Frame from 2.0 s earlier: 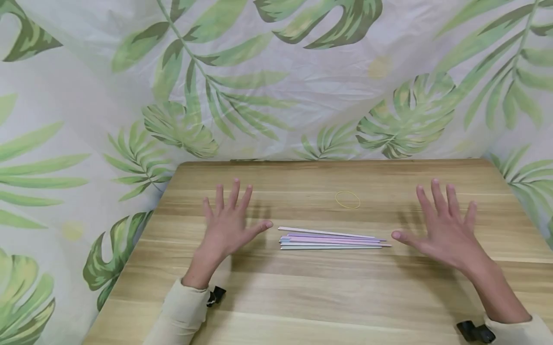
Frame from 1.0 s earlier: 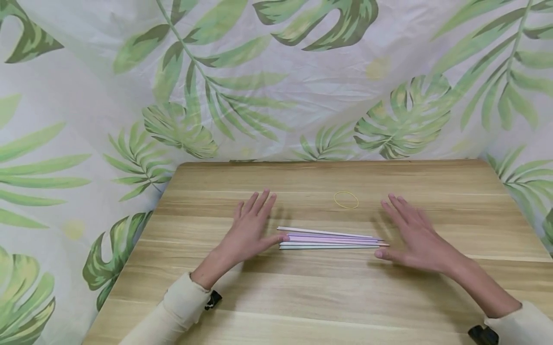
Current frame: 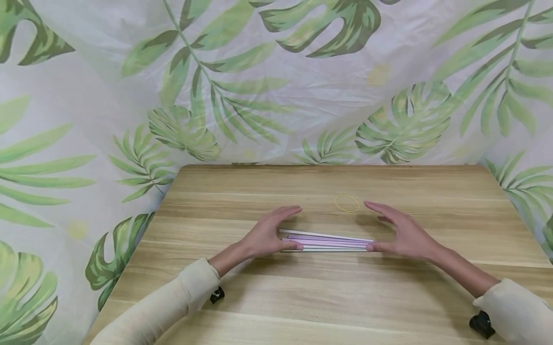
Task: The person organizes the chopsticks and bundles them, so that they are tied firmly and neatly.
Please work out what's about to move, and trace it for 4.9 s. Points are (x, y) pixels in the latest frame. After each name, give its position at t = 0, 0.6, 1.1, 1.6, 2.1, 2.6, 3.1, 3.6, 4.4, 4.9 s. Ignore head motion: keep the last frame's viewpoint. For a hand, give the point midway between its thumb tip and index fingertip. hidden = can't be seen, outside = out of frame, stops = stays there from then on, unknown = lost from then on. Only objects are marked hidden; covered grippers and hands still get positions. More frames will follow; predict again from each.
left hand: (291, 227) (295, 231) (295, 234) (295, 240) (296, 242) (297, 242) (298, 241) (299, 241) (300, 239) (296, 245)
right hand: (354, 224) (346, 234) (342, 239) (343, 243) (343, 243) (343, 246) stops

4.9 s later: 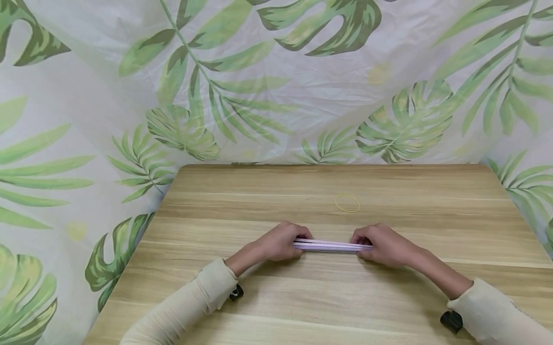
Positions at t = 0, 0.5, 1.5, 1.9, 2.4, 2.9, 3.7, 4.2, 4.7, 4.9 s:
bunch of pastel chopsticks: (333, 246) (333, 247) (333, 221) (334, 213) (335, 207) (335, 205) (333, 207) (329, 211) stops
left hand: (296, 246) (296, 246) (293, 224) (295, 214) (299, 209) (297, 204) (301, 206) (297, 212) (295, 210) (292, 208)
right hand: (344, 250) (345, 251) (347, 225) (348, 215) (347, 209) (346, 208) (342, 211) (338, 214) (341, 213) (344, 208)

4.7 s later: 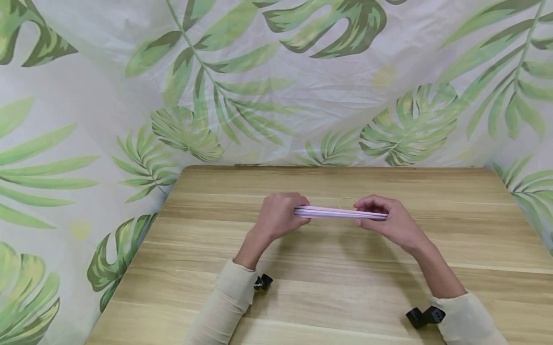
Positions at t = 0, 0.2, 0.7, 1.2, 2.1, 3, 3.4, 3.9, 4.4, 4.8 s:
bunch of pastel chopsticks: (333, 213) (331, 210) (334, 210) (334, 212) (329, 211) (327, 213) (323, 212) stops
right hand: (344, 215) (347, 210) (351, 198) (353, 197) (349, 206) (352, 202) (365, 186) (354, 197) (345, 199) (345, 199)

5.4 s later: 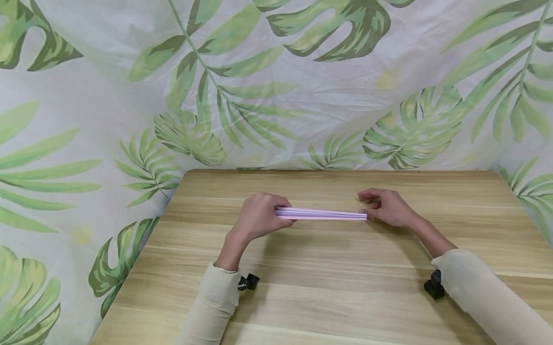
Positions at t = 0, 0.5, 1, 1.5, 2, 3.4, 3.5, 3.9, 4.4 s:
bunch of pastel chopsticks: (312, 214) (313, 215) (313, 217) (314, 217) (316, 216) (320, 207) stops
yellow rubber band: (353, 208) (353, 209) (353, 208) (356, 211) (368, 211) (358, 213) (358, 214) (360, 220) (354, 219)
right hand: (348, 203) (347, 204) (347, 204) (352, 199) (358, 199) (351, 221) (351, 221) (350, 223) (340, 232)

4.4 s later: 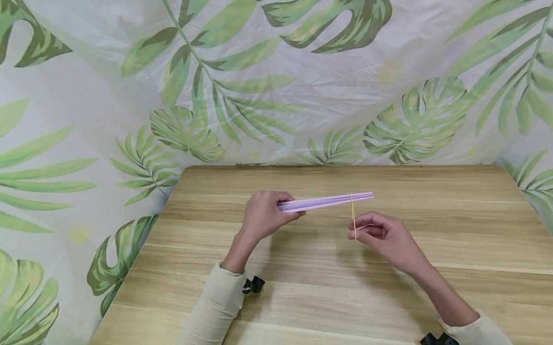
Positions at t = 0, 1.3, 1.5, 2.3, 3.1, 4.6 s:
bunch of pastel chopsticks: (317, 202) (324, 200) (325, 201) (329, 213) (326, 212) (319, 204)
yellow rubber band: (354, 217) (372, 211) (374, 211) (369, 220) (364, 221) (361, 216)
right hand: (340, 230) (360, 201) (364, 200) (347, 217) (348, 221) (350, 225)

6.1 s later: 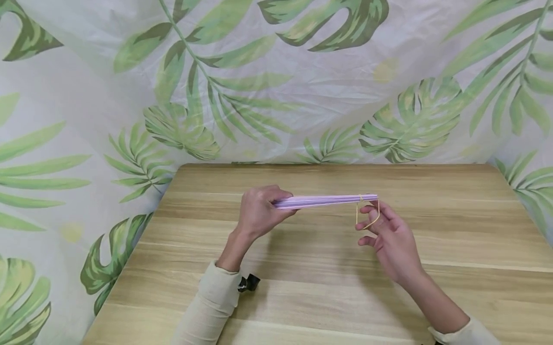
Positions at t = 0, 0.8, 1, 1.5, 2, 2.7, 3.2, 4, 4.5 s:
bunch of pastel chopsticks: (318, 201) (323, 212) (323, 212) (320, 209) (322, 208) (325, 215) (323, 210) (327, 207) (330, 211)
yellow rubber band: (367, 211) (368, 215) (363, 218) (363, 211) (356, 208) (348, 217) (345, 211) (343, 207) (344, 212)
left hand: (285, 203) (289, 211) (289, 211) (287, 208) (287, 207) (290, 213) (287, 210) (289, 208) (295, 212)
right hand: (355, 205) (349, 210) (347, 215) (358, 208) (351, 208) (332, 217) (340, 212) (343, 208) (332, 215)

